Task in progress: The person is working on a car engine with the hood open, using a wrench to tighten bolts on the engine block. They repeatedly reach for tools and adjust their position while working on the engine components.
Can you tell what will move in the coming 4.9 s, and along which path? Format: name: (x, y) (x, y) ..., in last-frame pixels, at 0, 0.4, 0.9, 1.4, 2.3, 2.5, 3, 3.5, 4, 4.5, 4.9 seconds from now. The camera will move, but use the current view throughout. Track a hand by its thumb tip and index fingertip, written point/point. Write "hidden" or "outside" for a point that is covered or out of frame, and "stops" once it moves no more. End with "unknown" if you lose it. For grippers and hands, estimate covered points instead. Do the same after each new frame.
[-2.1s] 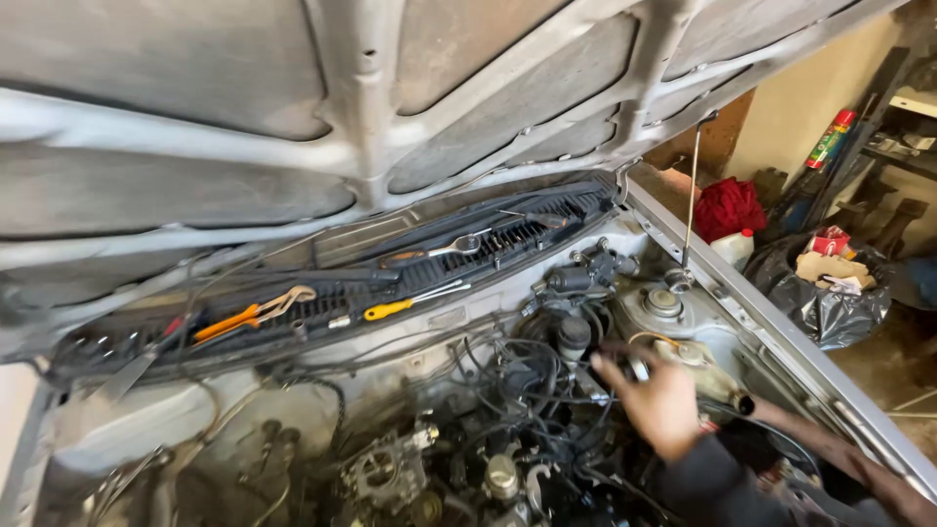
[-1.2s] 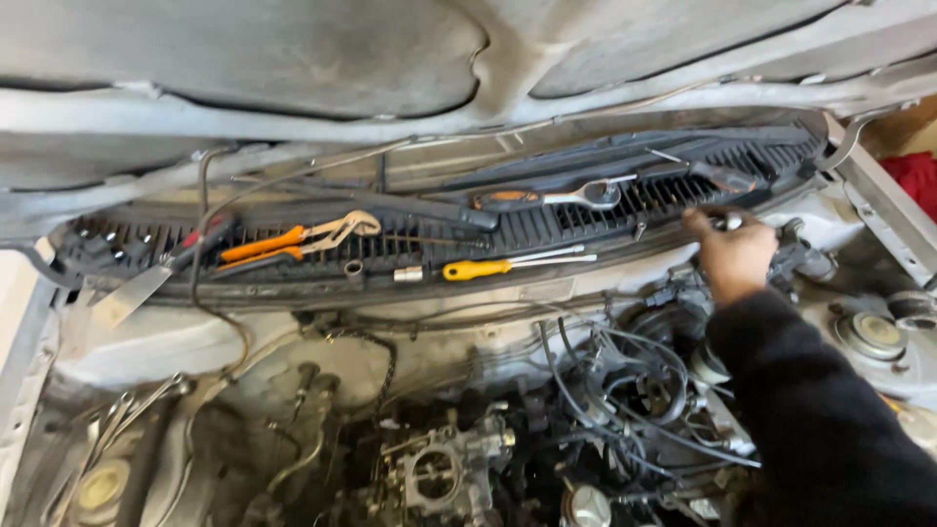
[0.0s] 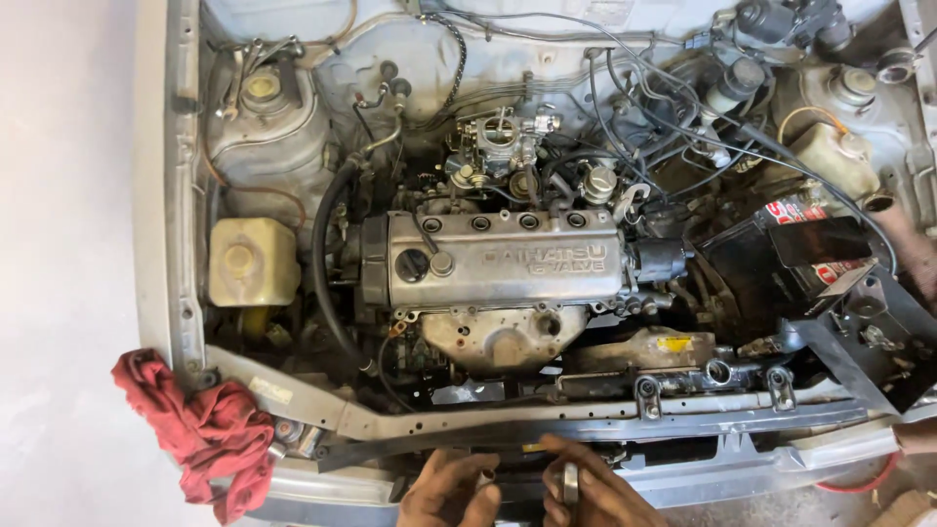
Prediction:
ratchet wrench with orange-black handle: (570, 487) outside (580, 525) (567, 518) (498, 453) (495, 452) (498, 438) (500, 439) (503, 430) (500, 429) (497, 397)
small chrome socket: (486, 477) (529, 510) (555, 508) hidden hidden hidden hidden hidden hidden hidden hidden
left hand: (495, 487)/(491, 464) (532, 521)/(534, 502) outside/(548, 496) (542, 504)/(534, 489) (493, 458)/(480, 442) (476, 452)/(472, 439) (480, 443)/(477, 424) (475, 426)/(477, 420) (484, 435)/(484, 414) (503, 450)/(488, 423) (494, 421)/(481, 407)
right hand: (585, 477)/(544, 455) (577, 513)/(552, 493) (590, 505)/(566, 485) (590, 477)/(573, 473) (529, 450)/(513, 438) (523, 451)/(501, 437) (521, 440)/(502, 434) (528, 443)/(508, 437) (530, 434)/(516, 432) (535, 431)/(524, 426) (517, 401)/(519, 395)

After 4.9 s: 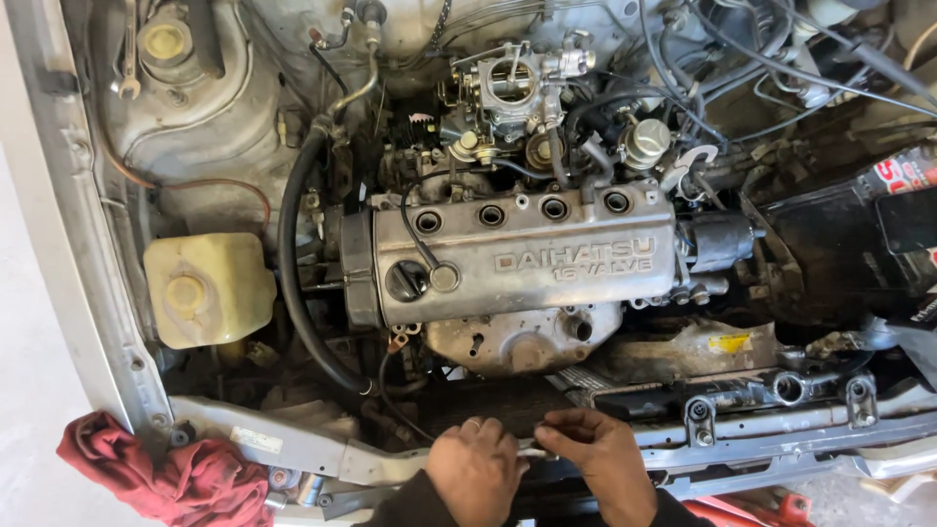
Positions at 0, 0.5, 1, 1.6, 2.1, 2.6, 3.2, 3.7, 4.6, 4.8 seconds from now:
ratchet wrench with orange-black handle: (526, 451) (528, 458) (522, 445) (509, 408) (516, 406) (514, 405) (521, 413) (515, 408) (503, 397) (518, 399)
small chrome socket: hidden hidden (537, 429) (521, 397) (532, 395) (529, 394) (526, 391) stops
left hand: (523, 474)/(506, 454) (523, 474)/(519, 450) (520, 460)/(513, 434) (497, 418)/(503, 408) (505, 416)/(519, 400) (503, 416)/(508, 406) (511, 426)/(499, 432) (522, 428)/(515, 430) stops
right hand: (547, 435)/(549, 422) (553, 441)/(552, 428) (556, 419)/(539, 411) (564, 344)/(550, 372) (561, 343)/(544, 363) (559, 345)/(542, 364) (555, 342)/(533, 357) (557, 342)/(540, 366) stops

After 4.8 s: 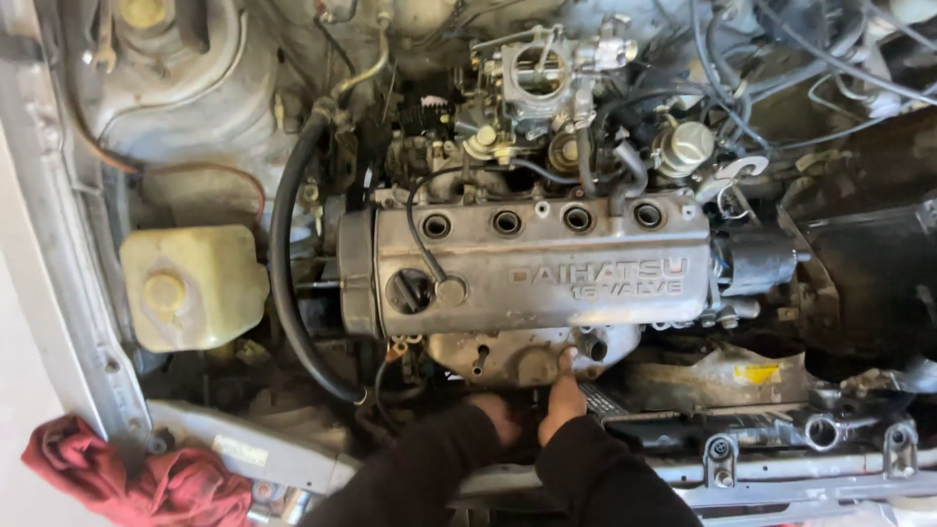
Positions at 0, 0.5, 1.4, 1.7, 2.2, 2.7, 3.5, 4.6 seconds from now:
ratchet wrench with orange-black handle: (524, 408) (525, 414) (528, 431) (528, 427) (530, 412) stops
left hand: (528, 445)/(513, 432) (538, 452)/(522, 431) (530, 444)/(509, 435) (529, 440)/(519, 434) (527, 440)/(517, 440) (532, 445)/(519, 439) (541, 442)/(528, 438) (550, 438)/(540, 429)

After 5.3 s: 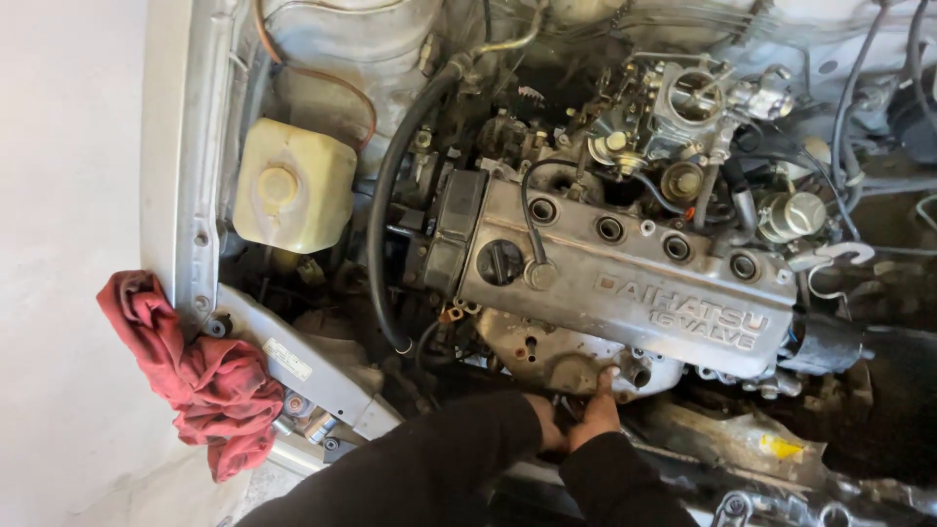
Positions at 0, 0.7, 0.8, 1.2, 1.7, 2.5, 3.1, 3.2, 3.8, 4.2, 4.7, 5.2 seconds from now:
ratchet wrench with orange-black handle: (562, 414) (556, 413) (545, 409) (559, 420) (550, 416) (554, 417) (541, 415) (528, 409) (559, 418) (540, 410) (487, 390) (494, 386)
small chrome socket: hidden hidden (560, 400) hidden hidden hidden hidden (561, 407) (538, 400) (522, 395) (503, 388) (512, 395)
left hand: (560, 443)/(540, 426) (556, 438)/(529, 418) (557, 438)/(529, 420) (564, 445)/(537, 429) (555, 448)/(532, 433) (551, 452)/(538, 439) (551, 447)/(535, 440) (550, 442)/(530, 434) (557, 441)/(530, 432) (535, 428)/(511, 418) (483, 402)/(462, 389) (488, 396)/(475, 385)
right hand: (611, 368)/(580, 369) (610, 376)/(578, 370) (612, 371)/(579, 366) (609, 376)/(576, 373) (606, 374)/(572, 371) (607, 374)/(576, 369) (612, 374)/(580, 373) (614, 375)/(583, 378) (618, 375)/(579, 397) (618, 373)/(580, 393) (606, 375)/(560, 382) (597, 366)/(534, 385)

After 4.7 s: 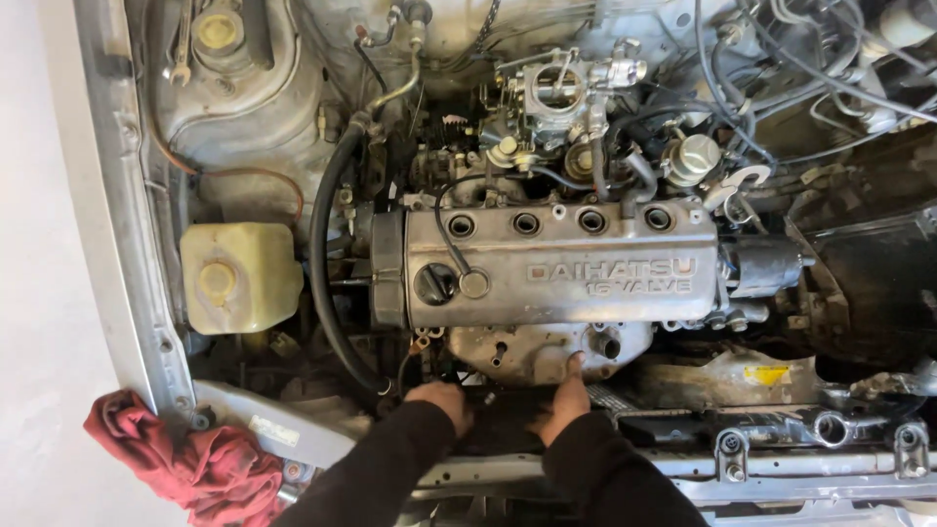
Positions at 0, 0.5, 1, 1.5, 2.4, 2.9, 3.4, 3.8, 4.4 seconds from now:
ratchet wrench with orange-black handle: (476, 403) (478, 396) (490, 410) (470, 391) (492, 402) (494, 407) (495, 406) (477, 397) (499, 409)
left hand: (473, 415)/(454, 409) (474, 408)/(463, 401) (492, 428)/(473, 411) (481, 404)/(458, 381) (488, 405)/(476, 386) (494, 416)/(481, 394) (499, 420)/(486, 398) (482, 404)/(467, 388) (502, 436)/(499, 409)
right hand: (577, 355)/(545, 375) (561, 349)/(519, 385) (558, 350)/(515, 365) (554, 352)/(516, 366) (559, 350)/(520, 360) (561, 352)/(527, 358) (561, 350)/(522, 361) stops

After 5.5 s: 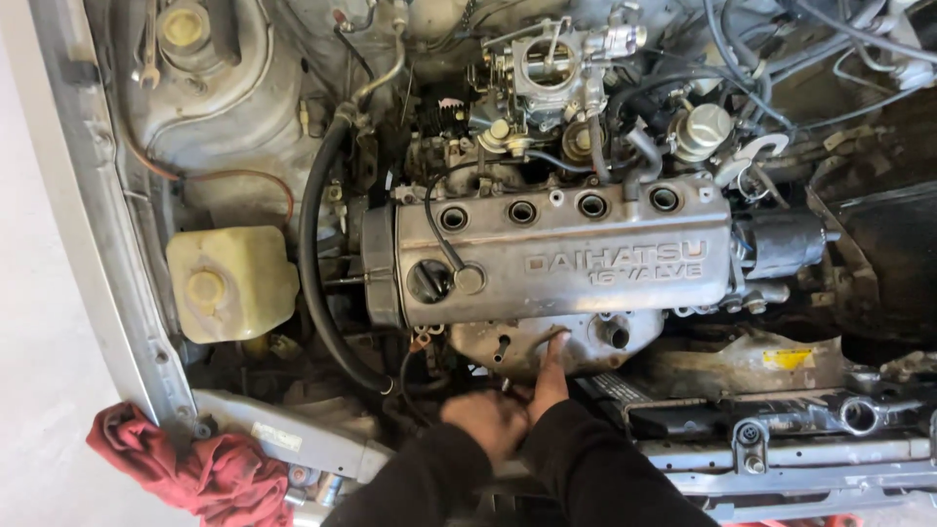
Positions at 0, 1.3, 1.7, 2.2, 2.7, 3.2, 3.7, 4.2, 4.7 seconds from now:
ratchet wrench with orange-black handle: (504, 394) (502, 389) (482, 384) (488, 376) (506, 388) (489, 375) (472, 373) (463, 369) (491, 387)
left hand: (500, 410)/(493, 410) (507, 410)/(498, 399) (495, 393)/(474, 382) (484, 387)/(469, 372) (510, 417)/(504, 383) (487, 397)/(477, 378) (464, 385)/(459, 369) (461, 374)/(447, 369) (490, 397)/(482, 386)
right hand: (566, 334)/(529, 342) (566, 334)/(526, 346) (565, 335)/(525, 347) (569, 336)/(525, 350) (564, 337)/(518, 353) (561, 342)/(516, 360) (555, 339)/(505, 361) (566, 344)/(523, 352) (568, 346)/(521, 354)

